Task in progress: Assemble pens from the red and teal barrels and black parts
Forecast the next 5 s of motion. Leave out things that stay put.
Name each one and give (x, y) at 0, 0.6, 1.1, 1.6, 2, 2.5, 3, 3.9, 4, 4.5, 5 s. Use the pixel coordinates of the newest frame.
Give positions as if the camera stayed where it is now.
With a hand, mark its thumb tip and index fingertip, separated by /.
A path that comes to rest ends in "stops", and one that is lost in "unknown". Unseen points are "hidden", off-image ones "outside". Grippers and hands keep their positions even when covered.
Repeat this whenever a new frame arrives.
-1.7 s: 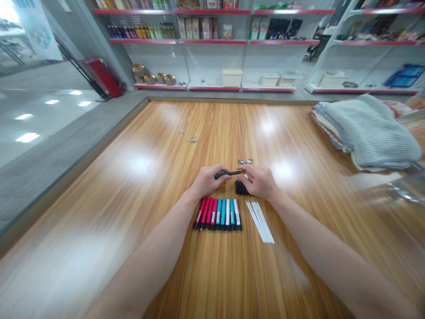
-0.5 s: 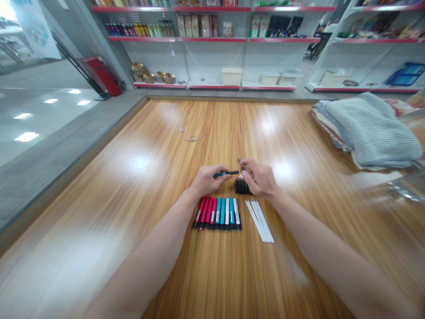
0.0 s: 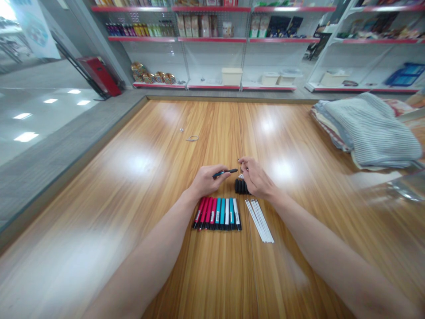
right hand: (244, 172)/(239, 162) (241, 174)/(234, 157) (240, 181)/(227, 161) (241, 182)/(228, 159) (238, 179)/(224, 162) (239, 172)/(233, 166) (240, 171)/(237, 171) (241, 172)/(243, 177) stops

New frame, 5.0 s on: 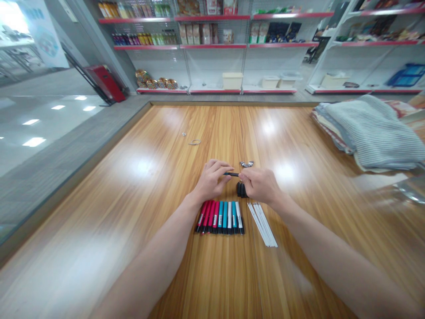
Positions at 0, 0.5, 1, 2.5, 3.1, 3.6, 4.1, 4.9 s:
teal pen with black grip: (228, 175) (213, 162) (205, 167) (240, 166) (284, 188) (290, 199) (296, 206) (312, 214)
left hand: (231, 178)/(234, 173) (217, 165)/(217, 162) (204, 161)/(206, 158) (227, 163)/(227, 162) (273, 204)/(271, 223) (281, 215)/(288, 233) (293, 229)/(292, 240) (300, 250)/(284, 253)
right hand: (242, 176)/(246, 181) (264, 168)/(265, 176) (281, 173)/(276, 178) (259, 181)/(260, 160) (301, 158)/(288, 173) (303, 156)/(298, 167) (312, 165)/(317, 180) (351, 166)/(333, 188)

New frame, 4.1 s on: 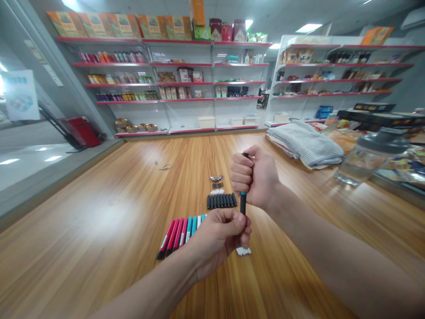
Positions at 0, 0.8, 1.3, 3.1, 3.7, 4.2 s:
teal pen with black grip: (244, 191) (247, 186) (239, 186) (145, 177) (145, 189) (135, 185)
left hand: (247, 214)/(249, 227) (250, 227)/(236, 234) (240, 221)/(233, 222) (153, 180)/(155, 182) (148, 193)/(140, 194) (135, 192)/(130, 195)
right hand: (244, 152)/(253, 165) (257, 141)/(256, 162) (246, 149)/(239, 164) (239, 182)/(238, 185) (237, 183)/(238, 188) (237, 184)/(237, 189)

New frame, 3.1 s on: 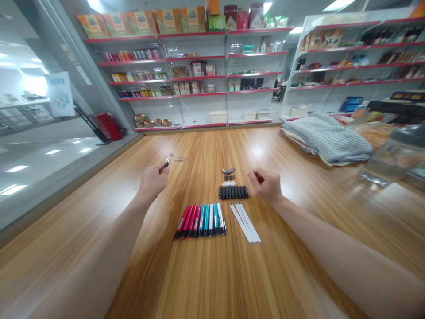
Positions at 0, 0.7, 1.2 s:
teal pen with black grip: (163, 167) (163, 178) (154, 174)
left hand: (170, 169)/(171, 172) (165, 182)/(159, 182) (154, 180)/(150, 182)

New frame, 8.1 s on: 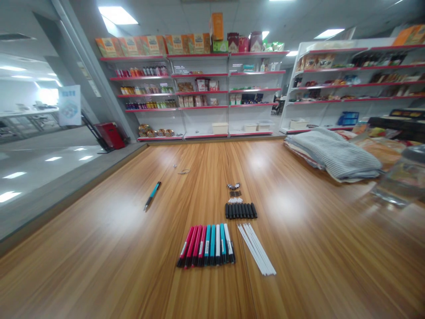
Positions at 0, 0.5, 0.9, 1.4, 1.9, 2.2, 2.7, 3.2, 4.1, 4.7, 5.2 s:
red pen barrel: (184, 246) (184, 246) (184, 246) (181, 248) (193, 206) (192, 192) (198, 194) (202, 193) stops

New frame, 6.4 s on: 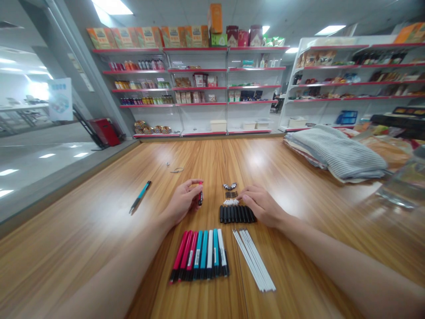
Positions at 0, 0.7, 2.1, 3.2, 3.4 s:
right hand: (244, 196)/(239, 203) (244, 196)/(239, 203) (237, 202)/(228, 194) (238, 202)/(229, 205) (238, 202)/(229, 205)

